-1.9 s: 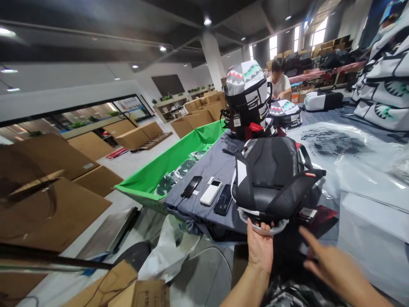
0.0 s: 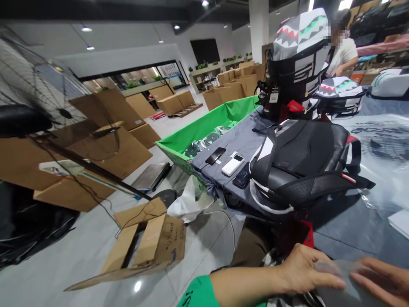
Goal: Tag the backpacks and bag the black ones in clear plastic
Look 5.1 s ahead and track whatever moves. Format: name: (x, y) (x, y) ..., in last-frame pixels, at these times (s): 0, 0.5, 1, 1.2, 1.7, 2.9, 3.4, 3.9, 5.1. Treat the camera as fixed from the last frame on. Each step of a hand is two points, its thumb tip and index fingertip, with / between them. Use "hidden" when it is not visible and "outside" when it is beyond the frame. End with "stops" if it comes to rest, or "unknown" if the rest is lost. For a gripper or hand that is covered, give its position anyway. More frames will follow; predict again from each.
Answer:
red hang tags with white label: (305, 235) (303, 235) (315, 263) (331, 261) (296, 233) (324, 263) (308, 245) (303, 247) hidden
small translucent plastic sleeve: (345, 281) (347, 272) (350, 264) (342, 255) (341, 258) (323, 252) (329, 252) (312, 242) (304, 236)
left hand: (352, 288)/(343, 275) (304, 223)/(296, 211) (307, 227)/(305, 231) (319, 238)/(319, 241) (288, 213)/(299, 228) (287, 219)/(284, 215) (299, 216)/(291, 212) (292, 213)/(292, 214) (296, 214)/(296, 216)

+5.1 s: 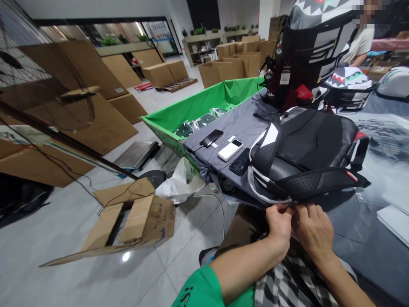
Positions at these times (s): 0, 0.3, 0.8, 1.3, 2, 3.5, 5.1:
black and white backpack: (305, 156) (305, 156) (305, 156) (305, 156) (305, 156) (305, 156) (321, 177)
small translucent plastic sleeve: (295, 223) (296, 225) (312, 235) (327, 241) (321, 245) (309, 235) hidden
strip of clear tape: hidden hidden hidden hidden outside (301, 211) hidden
left hand: (297, 205)/(295, 206) (296, 211)/(294, 207) (302, 209)/(302, 205) (305, 212)/(297, 209) (308, 212)/(297, 207) (301, 204)/(300, 207) (278, 123)/(275, 128)

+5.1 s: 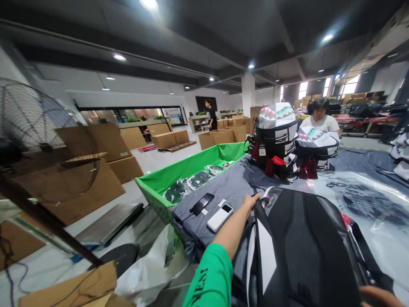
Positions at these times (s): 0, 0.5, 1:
black and white backpack: (307, 252) (295, 229) (290, 224)
left hand: (260, 190)/(258, 194) (251, 180)/(253, 185) (250, 189)/(253, 193)

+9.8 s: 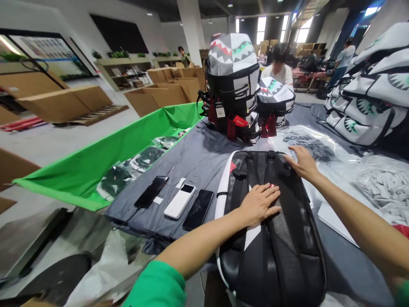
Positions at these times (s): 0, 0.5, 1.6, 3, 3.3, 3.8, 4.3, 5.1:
black and white backpack: (272, 226) (266, 216) (267, 222) (267, 193) (264, 200) (266, 200) (266, 196) (269, 222)
left hand: (280, 208)/(280, 193) (252, 167)/(248, 155) (271, 186)/(264, 174) (261, 173)/(260, 165) (261, 178)/(261, 172) (269, 246)/(264, 242) (269, 213)/(271, 195) (271, 232)/(271, 216)
right hand: (283, 156)/(285, 152) (264, 165)/(268, 158) (269, 169)/(265, 161) (250, 213)/(241, 205) (259, 218)/(247, 209) (262, 202)/(255, 196) unknown

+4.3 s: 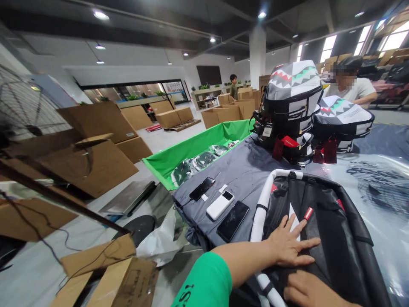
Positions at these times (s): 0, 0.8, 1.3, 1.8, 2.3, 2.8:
black and white backpack: (313, 239) (316, 279) (305, 244) (307, 272) (312, 263) (314, 263)
large clear plastic bag with black print: (380, 196) (380, 196) (380, 196) (380, 196) outside (408, 204)
left hand: (316, 265)/(320, 241) (316, 294)/(317, 270) (296, 235)/(302, 222) (319, 248)/(326, 230) (321, 252)/(328, 230) (325, 254)/(329, 230)

